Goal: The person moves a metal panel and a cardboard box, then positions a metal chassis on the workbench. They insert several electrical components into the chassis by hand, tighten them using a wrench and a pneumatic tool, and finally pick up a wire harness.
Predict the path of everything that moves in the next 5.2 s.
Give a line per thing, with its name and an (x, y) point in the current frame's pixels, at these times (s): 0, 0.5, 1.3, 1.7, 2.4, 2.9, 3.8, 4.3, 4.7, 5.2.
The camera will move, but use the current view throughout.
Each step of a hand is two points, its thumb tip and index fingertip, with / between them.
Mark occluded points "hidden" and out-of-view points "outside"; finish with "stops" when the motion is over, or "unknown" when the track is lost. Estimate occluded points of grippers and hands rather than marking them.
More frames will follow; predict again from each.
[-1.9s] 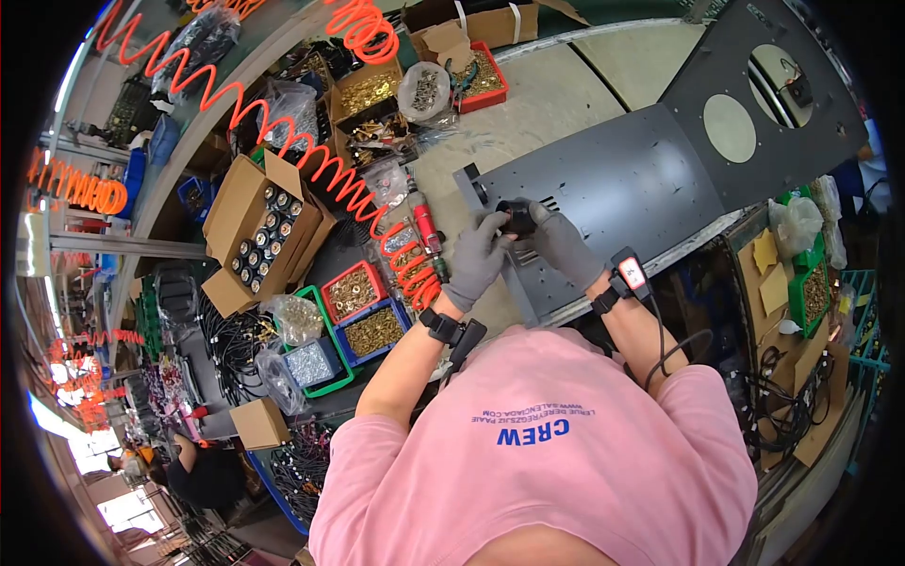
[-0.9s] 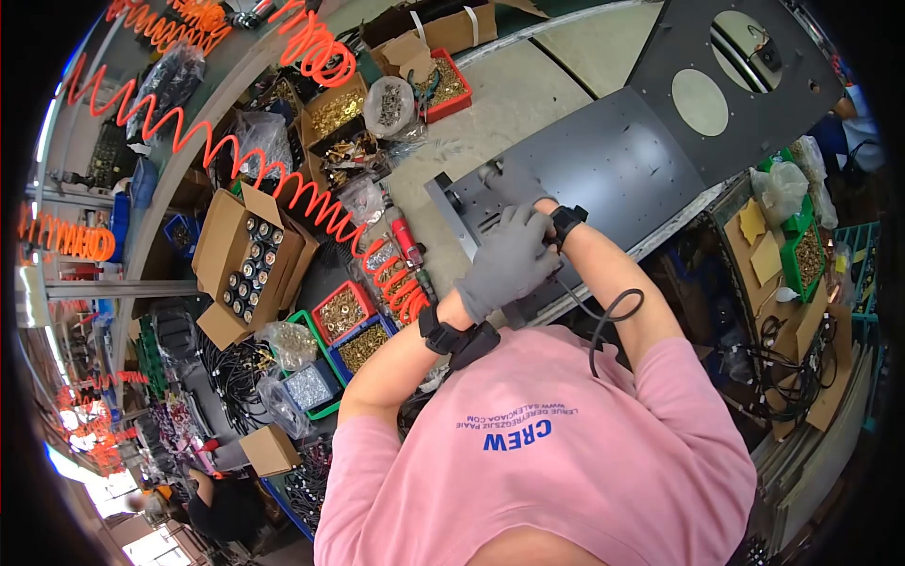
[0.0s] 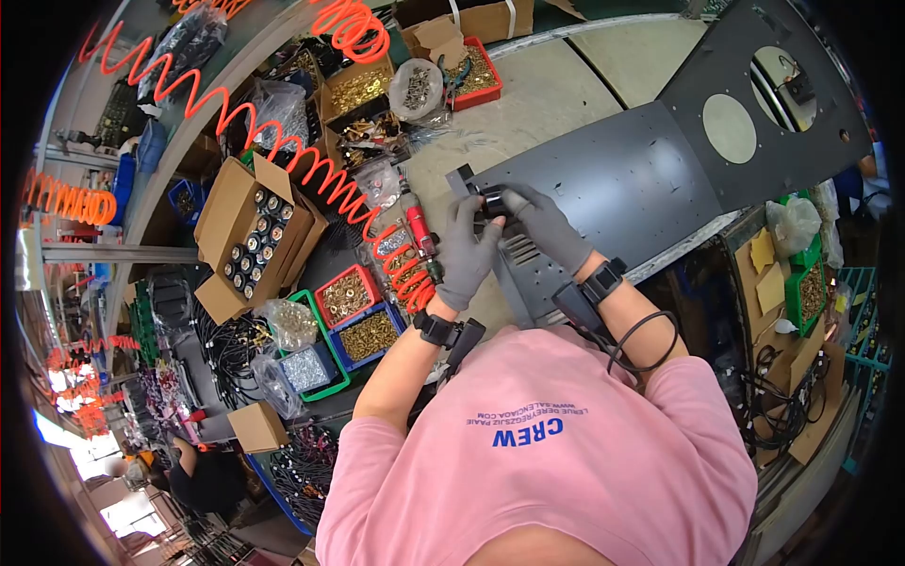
black round socket with brass core: (489, 202) (511, 210) (495, 224) (497, 236) (496, 248) (493, 250) (495, 251) (478, 282) (501, 315) (504, 311)
black socket backing cap: hidden hidden (512, 228) (516, 242) (517, 252) (507, 251) (513, 248) (542, 270) (539, 298) (538, 300)
left hand: (499, 221)/(481, 200) (516, 232)/(498, 209) (491, 227)/(492, 227) (490, 237)/(500, 239) (491, 246)/(504, 250) (488, 251)/(499, 252) (493, 253)/(499, 257) (470, 284)/(480, 284) (512, 311)/(517, 309) (506, 304)/(515, 302)
right hand: (509, 195)/(493, 190) (533, 196)/(505, 198) (516, 231)/(522, 209) (514, 248)/(513, 224) (511, 254)/(512, 231) (508, 251)/(509, 230) (509, 253)/(510, 233) (538, 278)/(537, 257) (537, 310)/(535, 287) (538, 313)/(536, 287)

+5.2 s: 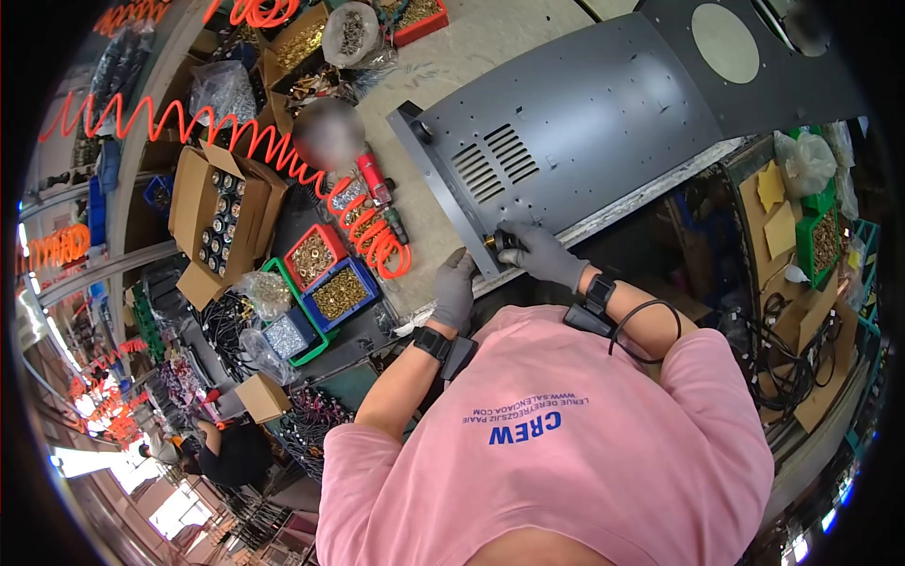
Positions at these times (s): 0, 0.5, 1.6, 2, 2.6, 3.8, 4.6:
left hand: (469, 249)/(481, 245) (480, 250)/(485, 263) (481, 251)/(480, 265) (482, 250)/(482, 261) (482, 252)/(481, 263) (479, 252)/(484, 259) (308, 91)/(314, 94)
right hand: (504, 256)/(501, 227) (502, 250)/(489, 218) (506, 247)/(491, 230) (506, 242)/(491, 224) (494, 227)/(494, 223) (498, 238)/(493, 224) (413, 113)/(416, 116)

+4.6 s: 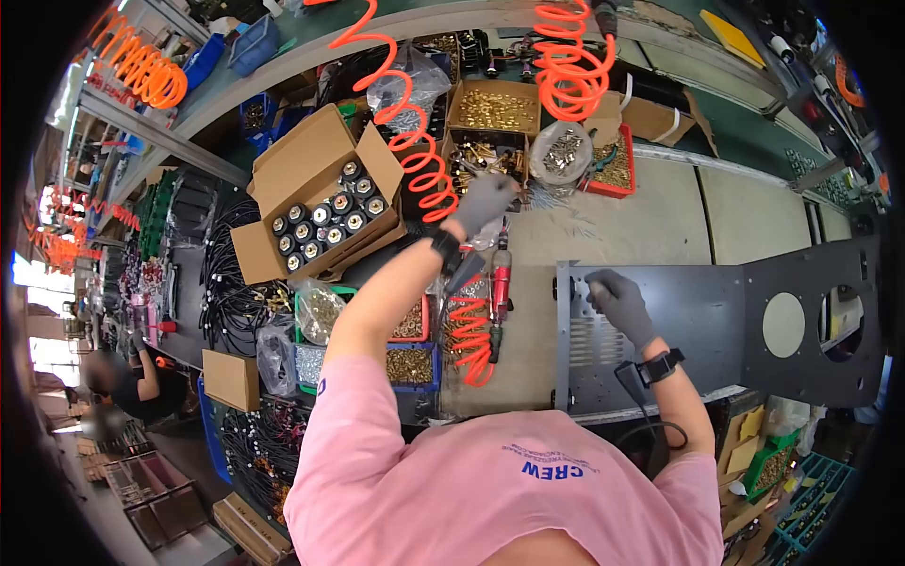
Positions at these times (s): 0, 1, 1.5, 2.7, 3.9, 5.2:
slim brass fitting with black collar: hidden (555, 278) (575, 348) (577, 360) (576, 347) (537, 322)
left hand: (518, 186)/(510, 186) (553, 286)/(555, 270) (564, 342)/(563, 331) (570, 364)/(575, 349) (573, 358)/(575, 344) (534, 315)/(538, 316)
right hand: (594, 286)/(590, 285) (574, 278)/(566, 276) (607, 343)/(596, 331) (599, 368)/(595, 348) (610, 364)/(598, 362) (585, 321)/(579, 314)

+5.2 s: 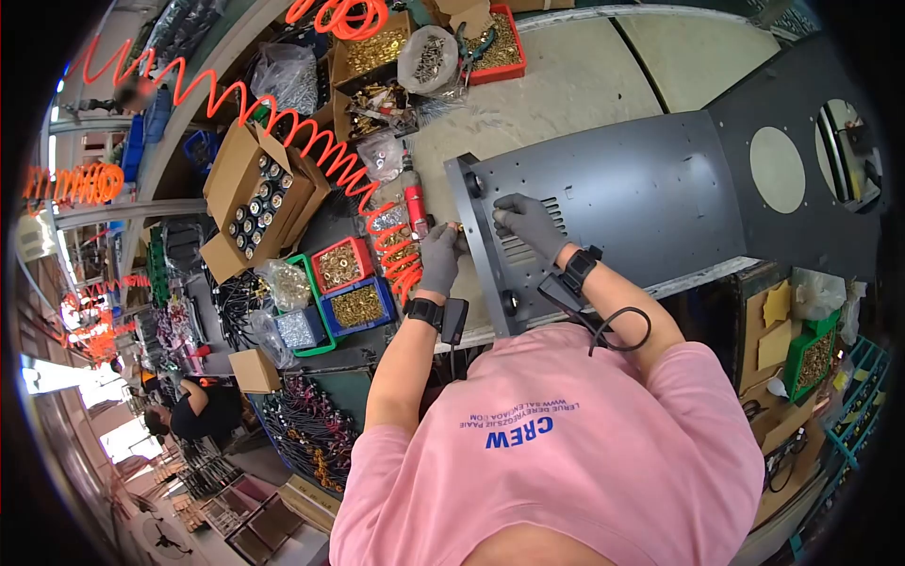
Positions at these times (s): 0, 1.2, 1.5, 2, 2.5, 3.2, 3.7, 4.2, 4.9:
slim brass fitting with black collar: (460, 229) hidden hidden hidden hidden hidden hidden hidden (487, 213)
left hand: (452, 223)/(461, 223) (493, 238)/(469, 216) (489, 237)/(474, 218) (487, 236)/(470, 219) (491, 235)/(488, 226) (503, 240)/(504, 231) (501, 243)/(499, 233) (503, 240)/(493, 227) (492, 236)/(475, 221)
right hand: (499, 213)/(496, 208) (489, 214)/(486, 210) (487, 214)/(483, 210) (449, 176)/(440, 166) (348, 255)/(347, 251) (341, 236)/(346, 227) (339, 252)/(331, 252) (342, 227)/(343, 219) (493, 209)/(499, 207)

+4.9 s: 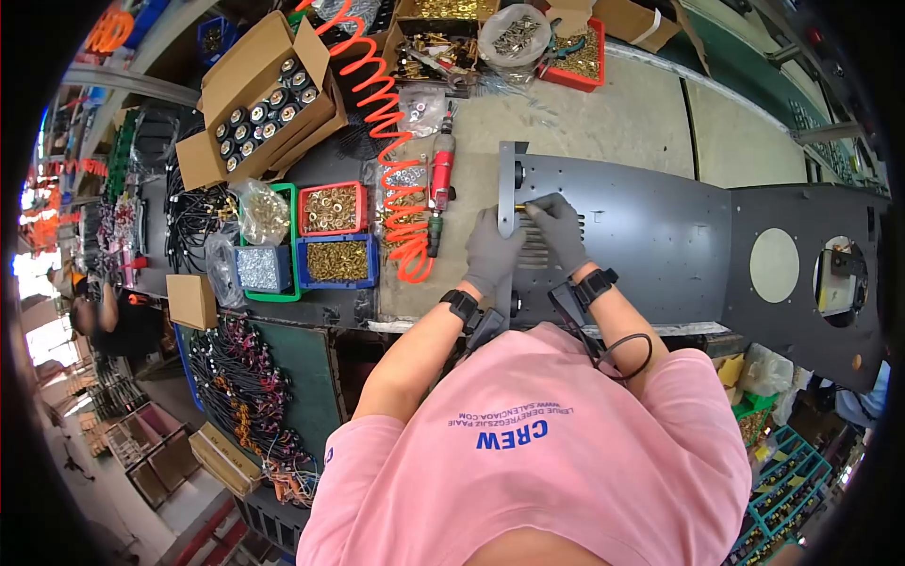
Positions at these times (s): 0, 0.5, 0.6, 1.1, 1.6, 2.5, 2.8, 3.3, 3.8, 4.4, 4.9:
right hand: (529, 206)/(532, 206) (555, 183)/(531, 190) (552, 182)/(528, 189) (531, 206)/(524, 193) (527, 211)/(518, 201) (540, 199)/(531, 198) (524, 208)/(520, 202) (523, 208)/(520, 214) (522, 197)/(519, 204) (547, 195)/(539, 189) (543, 195)/(544, 191)

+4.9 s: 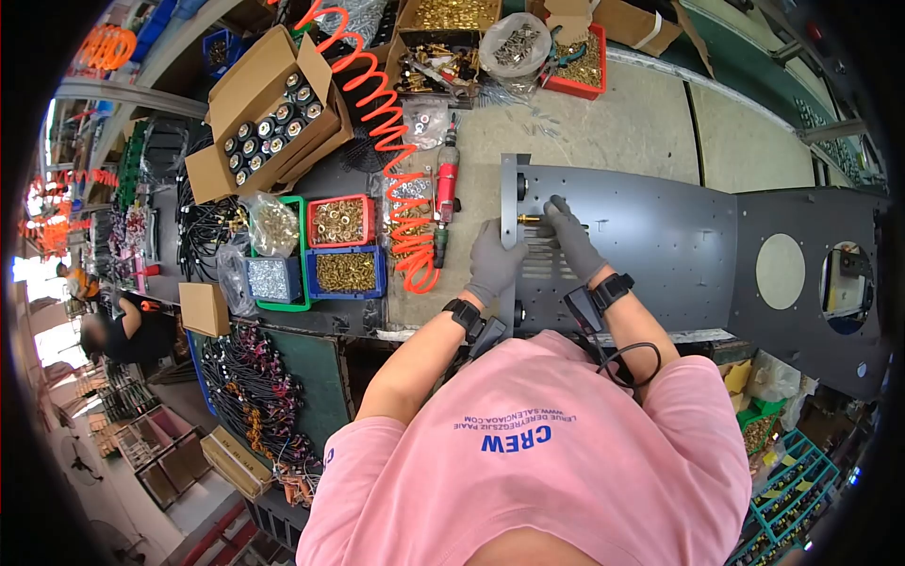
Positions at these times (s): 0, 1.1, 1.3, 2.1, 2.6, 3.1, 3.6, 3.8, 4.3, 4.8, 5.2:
open-end wrench with red grip: hidden hidden hidden (464, 159) (472, 267) (496, 264) (497, 268) (498, 265) hidden hidden hidden
steel socket wrench: hidden hidden (443, 83) (491, 106) (602, 262) (590, 268) (571, 243) (564, 243) (523, 247) (546, 167) (552, 155)
left hand: (520, 243)/(507, 226) (512, 237)/(500, 222) (461, 140)/(454, 134) (457, 143)/(471, 146) (469, 279)/(473, 281) (495, 277)/(499, 259) (500, 269)/(503, 250) (497, 261)/(502, 243) (516, 256)/(511, 240) (530, 269)/(511, 234) (531, 272)/(516, 235)
right hand: (545, 206)/(548, 201) (540, 151)/(546, 151) (465, 84)/(473, 83) (515, 151)/(516, 147) (618, 251)/(619, 242) (585, 266)/(587, 265) (571, 233)/(564, 234) (566, 237)/(560, 234) (527, 269)/(521, 256) (529, 183)/(532, 176) (541, 172)/(534, 181)

